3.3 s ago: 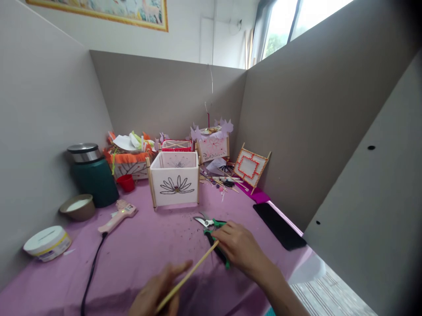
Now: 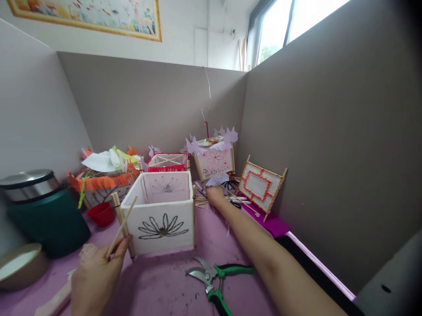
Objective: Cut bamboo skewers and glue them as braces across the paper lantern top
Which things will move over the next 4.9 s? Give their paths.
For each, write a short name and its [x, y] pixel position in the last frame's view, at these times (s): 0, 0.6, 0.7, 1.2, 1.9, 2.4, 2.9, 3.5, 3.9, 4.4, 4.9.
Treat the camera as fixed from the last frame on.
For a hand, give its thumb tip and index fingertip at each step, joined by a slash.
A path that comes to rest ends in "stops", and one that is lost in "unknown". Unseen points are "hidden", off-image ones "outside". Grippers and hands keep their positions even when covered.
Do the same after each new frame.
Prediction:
bamboo skewer: [121, 228] [133, 226] [136, 226] [141, 220] [119, 225] [159, 294] [166, 287] outside [163, 297] outside outside
green-handled pruning shears: [216, 280] [216, 280] [216, 280] [216, 280] [215, 276] [229, 258] [207, 300] [217, 261] [202, 312] [203, 314] [205, 306]
left hand: [125, 239]/[122, 240] [130, 240]/[129, 234] [132, 239]/[130, 232] [134, 234]/[133, 229] [121, 255]/[119, 249] outside outside/[172, 311] outside outside/[163, 304] outside outside/[171, 315]

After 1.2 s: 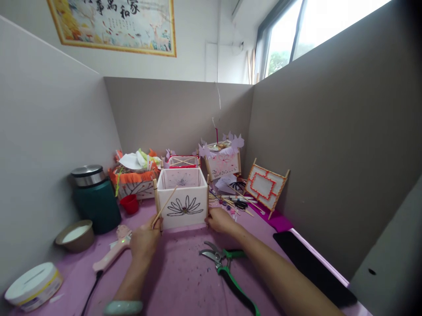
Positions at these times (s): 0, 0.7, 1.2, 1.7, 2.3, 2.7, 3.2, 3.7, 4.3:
bamboo skewer: [164, 208] [151, 207] [183, 255] [188, 252] [208, 281] [187, 256] [192, 274] [191, 279] hidden
green-handled pruning shears: [223, 261] [224, 259] [236, 243] [218, 272] [226, 243] [213, 278] [215, 279] [216, 273] [208, 273]
left hand: [159, 218]/[157, 215] [155, 228]/[150, 225] [183, 281]/[187, 276] [188, 271]/[192, 270] [206, 302]/[205, 286] [189, 284]/[186, 264] [198, 295]/[197, 274] [195, 297]/[191, 273] unknown
right hand: [208, 220]/[207, 219] [225, 263]/[232, 263] [244, 275]/[244, 272] [218, 308]/[214, 313] [223, 265]/[218, 273] outside [216, 307]/[211, 309] [216, 309]/outside [210, 303]/outside

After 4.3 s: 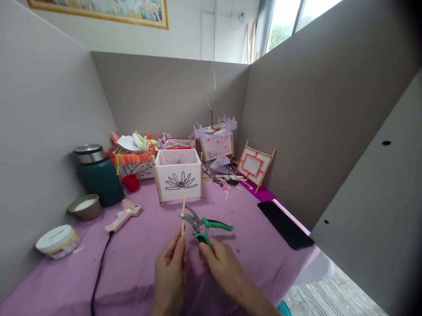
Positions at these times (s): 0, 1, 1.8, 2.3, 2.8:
bamboo skewer: hidden [184, 225] [198, 230] [197, 251] [172, 221]
green-handled pruning shears: [202, 228] [205, 225] [218, 211] [214, 218] [214, 218]
right hand: [202, 243]/[199, 254] [206, 235]/[203, 247] [215, 218]/[215, 225] [221, 204]/[221, 208] [205, 228]/[204, 236]

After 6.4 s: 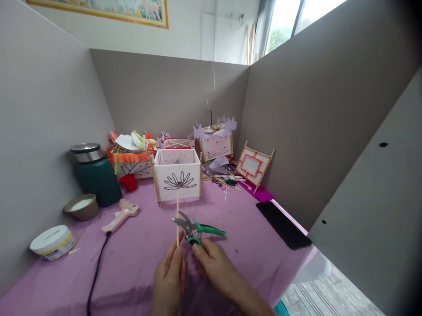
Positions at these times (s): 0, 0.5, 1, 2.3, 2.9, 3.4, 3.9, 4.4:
bamboo skewer: [177, 226] [180, 224] [181, 225] [192, 235] [200, 243] [204, 231] [187, 226] [185, 223]
green-handled pruning shears: [196, 232] [196, 227] [199, 228] [220, 213] [228, 218] [228, 218] [225, 221] [215, 221]
left hand: [186, 246]/[183, 234] [186, 243]/[187, 232] [193, 249]/[191, 235] [193, 253]/[197, 244] [195, 256]/[208, 257] [194, 252]/[196, 248] [181, 244]/[182, 243] [182, 238]/[182, 236]
right hand: [194, 246]/[194, 257] [193, 238]/[196, 249] [200, 238]/[199, 246] [217, 221]/[216, 227] [209, 214]/[211, 225] [214, 211]/[217, 219] [222, 225]/[222, 223] [217, 236]/[212, 222]

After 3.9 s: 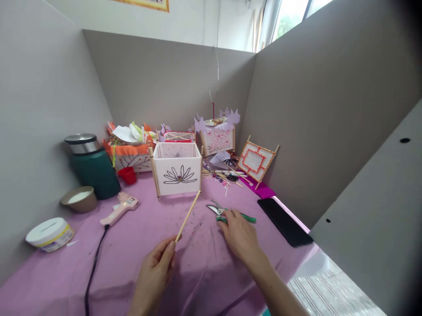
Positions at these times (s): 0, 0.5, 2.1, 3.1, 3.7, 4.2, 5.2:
green-handled pruning shears: [225, 216] [214, 217] [207, 215] [213, 217] [203, 220] [201, 224] [199, 221]
right hand: [222, 220]/[222, 218] [216, 232]/[211, 218] [205, 225]/[204, 215] [212, 231]/[212, 220] [201, 235]/[199, 225] [214, 223]/[210, 216] [209, 222]/[211, 219]

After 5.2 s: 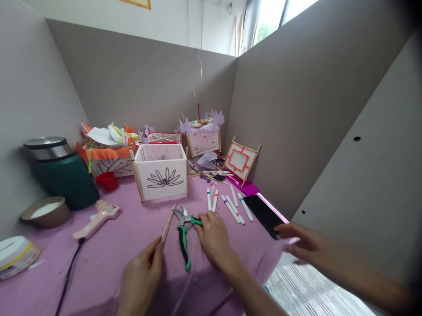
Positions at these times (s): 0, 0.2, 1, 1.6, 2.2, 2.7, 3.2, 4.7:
bunch of white markers: [236, 206] [236, 206] [235, 206] [227, 196] [234, 197] [225, 188] [221, 189] [221, 189]
white marker with green band: [209, 199] [209, 199] [209, 199] [209, 199] [209, 199] [209, 199] [209, 199] [213, 227]
white marker with pink band: [215, 200] [215, 200] [215, 200] [215, 200] [215, 200] [215, 200] hidden [216, 188]
left hand: [158, 245]/[161, 238] [157, 246]/[159, 238] [172, 245]/[173, 237] [172, 250]/[173, 242] [170, 249]/[170, 242] stops
right hand: [197, 224]/[199, 221] [203, 220]/[203, 219] [247, 212]/[242, 211] [234, 213]/[234, 206] [233, 205]/[231, 208] [223, 195]/[227, 196] unknown

